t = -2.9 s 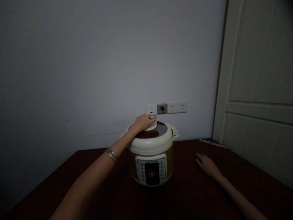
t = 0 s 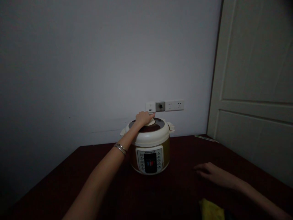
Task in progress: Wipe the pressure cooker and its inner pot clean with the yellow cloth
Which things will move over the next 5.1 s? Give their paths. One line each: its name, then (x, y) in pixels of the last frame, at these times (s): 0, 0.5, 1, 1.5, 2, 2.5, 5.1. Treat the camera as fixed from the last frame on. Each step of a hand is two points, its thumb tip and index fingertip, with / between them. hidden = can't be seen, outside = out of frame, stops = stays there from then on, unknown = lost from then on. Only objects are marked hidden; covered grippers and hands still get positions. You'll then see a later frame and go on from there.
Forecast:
gold and white pressure cooker: (149, 150) (149, 150) (149, 150) (149, 150) (149, 150) (149, 149) (158, 148)
white and brown pressure cooker lid: (148, 128) (147, 127) (148, 128) (148, 129) (148, 129) (148, 129) (178, 134)
yellow cloth with dark gray back: (213, 211) outside (148, 209) hidden hidden hidden hidden
left hand: (155, 114)/(147, 116) (155, 114)/(148, 116) (154, 113)/(147, 115) (154, 114)/(147, 112) (120, 121)/(120, 122) (125, 128)/(126, 132) (149, 128)/(150, 133)
right hand: (197, 171)/(193, 169) (210, 219)/(198, 195) (151, 219)/(147, 200) (159, 152)/(154, 151) (177, 120)/(177, 122) (171, 124)/(169, 129) unknown

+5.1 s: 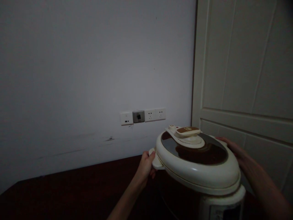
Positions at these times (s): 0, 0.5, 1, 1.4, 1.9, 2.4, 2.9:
gold and white pressure cooker: (199, 191) (195, 194) (197, 203) stops
left hand: (156, 149)/(153, 155) (152, 154)/(151, 158) (106, 181)/(108, 177) (108, 196)/(109, 185) (108, 198)/(109, 186) unknown

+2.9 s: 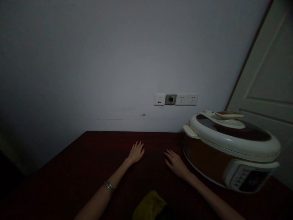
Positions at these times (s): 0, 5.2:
right hand: (166, 160)/(164, 153) (152, 148)/(152, 146)

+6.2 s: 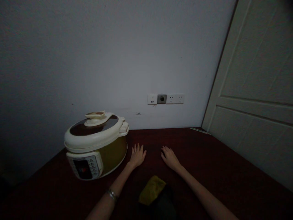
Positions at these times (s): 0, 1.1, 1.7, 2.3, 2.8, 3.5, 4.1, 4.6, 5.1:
yellow cloth with dark gray back: (156, 195) (156, 195) (159, 180) (160, 182) (158, 178) (163, 185) (172, 185) (163, 191) (167, 194)
left hand: (145, 151)/(142, 146) (145, 152)/(143, 150) (142, 170)/(146, 174) (139, 157)/(140, 157) (135, 167)/(143, 164) (145, 192)/(154, 183) (145, 177)/(148, 166) (140, 174)/(144, 172) (148, 175)/(152, 174)
right hand: (163, 153)/(161, 150) (164, 154)/(162, 153) (171, 172)/(169, 173) (181, 164)/(178, 166) (178, 167)/(173, 167) (181, 177)/(179, 170) (185, 170)/(185, 166) (158, 188)/(152, 177) (158, 177)/(158, 180)

